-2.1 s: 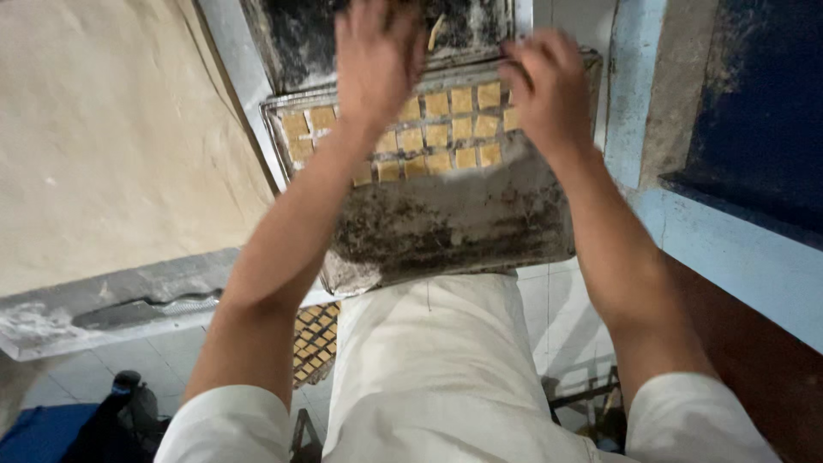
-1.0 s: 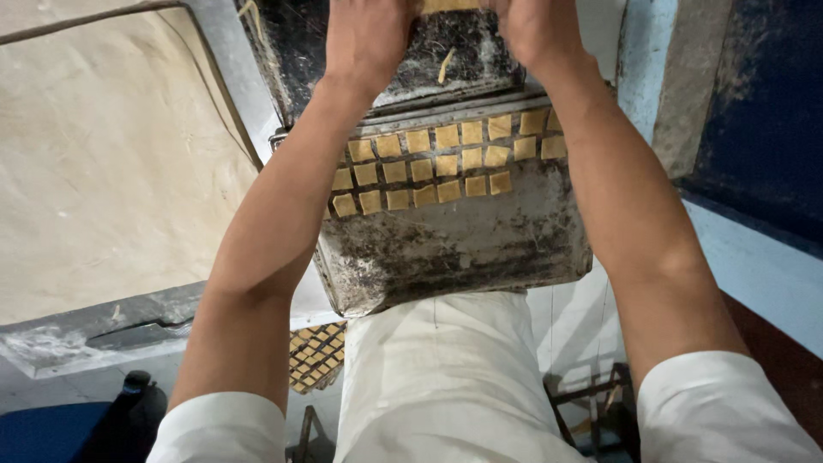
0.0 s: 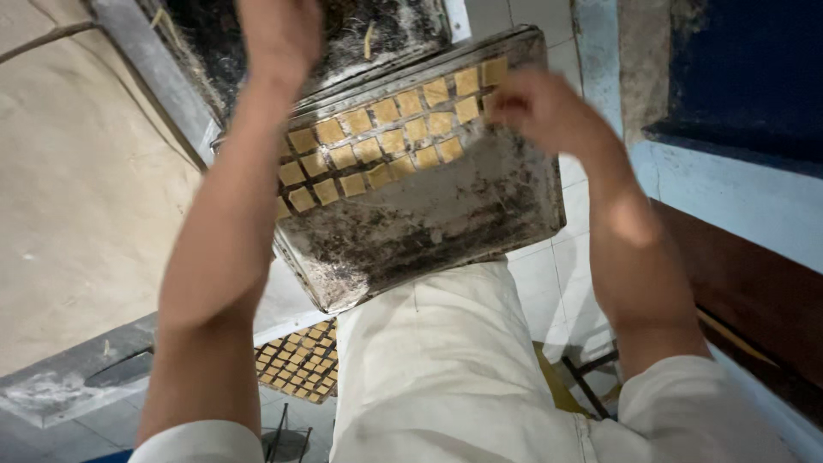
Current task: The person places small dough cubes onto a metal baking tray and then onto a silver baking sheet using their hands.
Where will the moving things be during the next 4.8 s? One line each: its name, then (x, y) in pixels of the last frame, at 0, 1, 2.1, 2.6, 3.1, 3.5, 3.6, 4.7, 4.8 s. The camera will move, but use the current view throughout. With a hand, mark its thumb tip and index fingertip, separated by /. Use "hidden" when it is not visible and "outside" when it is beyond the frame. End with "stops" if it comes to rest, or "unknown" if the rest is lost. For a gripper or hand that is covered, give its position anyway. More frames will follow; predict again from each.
dark metal tray of cut dough: (321, 19) (321, 19) (321, 19) (321, 19) (321, 19) (321, 19) (321, 19) outside outside
small dough square: hidden hidden hidden hidden (314, 112) (328, 249) (320, 245) (276, 230) (276, 230)
small dough square: (492, 103) (503, 150) (509, 132) stops
small dough square: hidden (488, 163) (462, 146) stops
left hand: (345, 4)/(350, 1) (521, 162)/(528, 157) unknown
right hand: (495, 120)/(498, 113) (536, 161)/(537, 147) (553, 111)/(555, 105) unknown

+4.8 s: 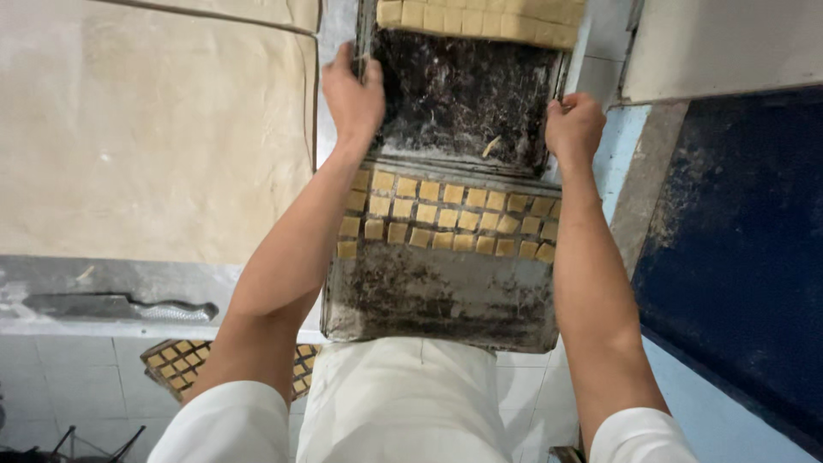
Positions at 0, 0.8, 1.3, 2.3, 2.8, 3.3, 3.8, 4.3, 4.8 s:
dark metal tray of cut dough: (473, 60) (478, 52) (367, 114) outside outside (419, 74) (405, 161) stops
left hand: (370, 60)/(349, 42) (347, 9)/(349, 24) (355, 217)/(330, 185) outside unknown
right hand: (553, 101)/(566, 102) (575, 113)/(563, 127) (467, 222)/(458, 231) outside (576, 29)/(573, 23) (568, 152)/(577, 136) (485, 175)/(494, 175) (392, 187)/(394, 182) (423, 169)/(423, 173)

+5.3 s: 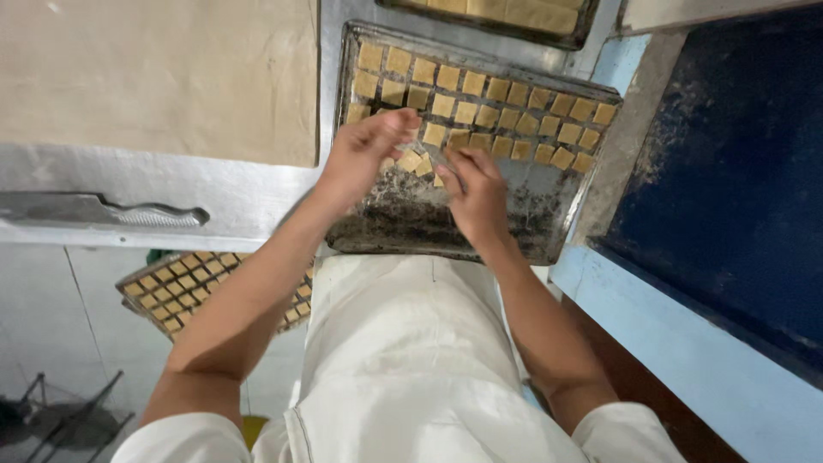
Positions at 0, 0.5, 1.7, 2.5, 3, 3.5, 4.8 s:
small dough square: (408, 159) (413, 158) (392, 164) (385, 162) stops
left hand: (395, 121)/(413, 116) (509, 237)/(533, 186) (402, 181)/(405, 153) (458, 72)/(454, 54) unknown
right hand: (438, 169)/(446, 149) (467, 199)/(465, 173) (415, 192)/(429, 162) (504, 104)/(514, 101) unknown

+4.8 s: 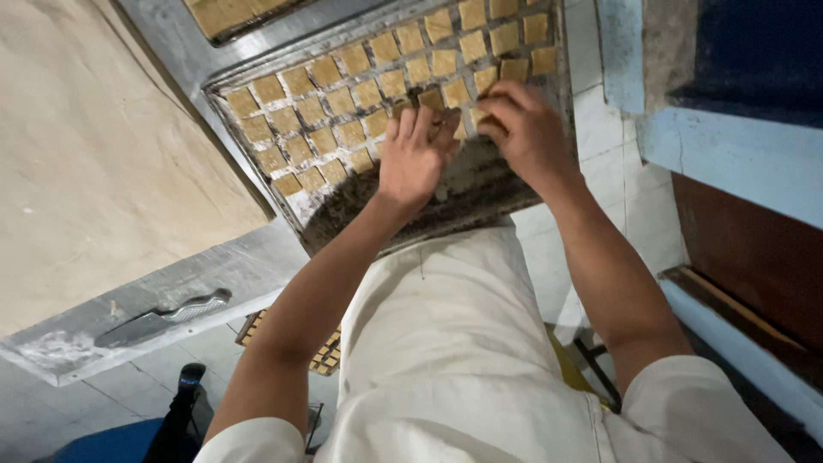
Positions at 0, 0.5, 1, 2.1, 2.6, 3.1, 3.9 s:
small dough square: hidden hidden hidden hidden hidden (259, 11) (306, 224)

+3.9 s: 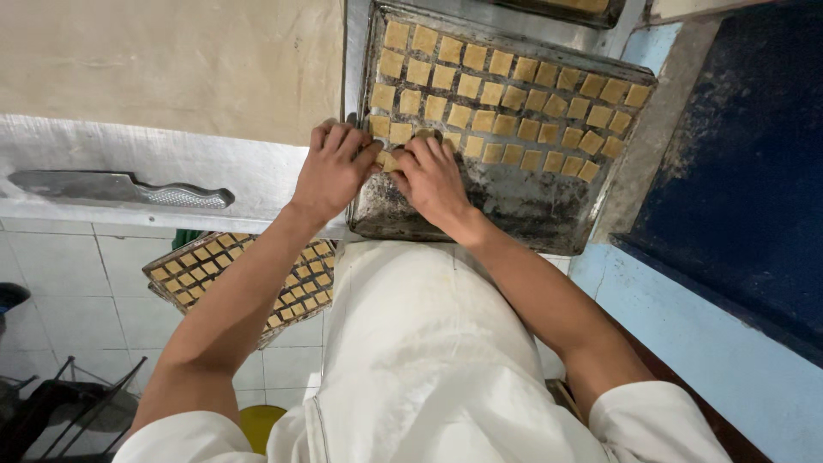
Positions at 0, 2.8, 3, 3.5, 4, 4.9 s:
small dough square: (390, 161) (473, 160) (473, 160) hidden hidden hidden
small dough square: hidden (490, 2) (492, 115) (478, 184) stops
small dough square: hidden (595, 19) (546, 116) (520, 186) (529, 187) (543, 188)
left hand: (375, 169)/(377, 143) outside (517, 101)/(518, 100) (487, 194)/(496, 173) (488, 195)/(490, 173) (550, 168)/(559, 152)
right hand: (394, 173)/(396, 154) outside (567, 121)/(570, 128) (522, 199)/(532, 186) (519, 193)/(525, 176) (586, 173)/(596, 158)

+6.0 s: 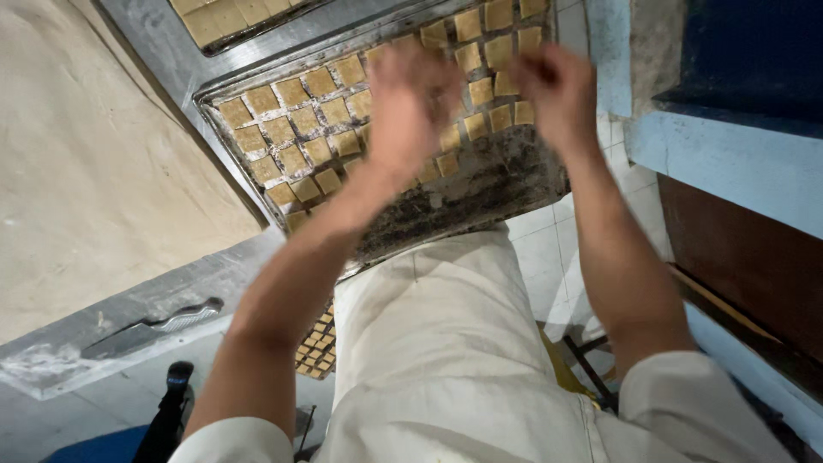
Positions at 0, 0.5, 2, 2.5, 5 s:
small dough square: (517, 71) (504, 147) hidden (476, 138) (476, 138)
small dough square: hidden hidden hidden (296, 261) (304, 232)
small dough square: hidden hidden hidden (314, 251) (322, 224)
left hand: (454, 74)/(449, 78) (474, 182)/(472, 169) (122, 58)/(130, 59) (297, 258)/(297, 249) (268, 35)/(282, 38)
right hand: (516, 67)/(518, 67) (508, 167)/(510, 156) outside/(258, 11) (332, 239)/(326, 233) outside

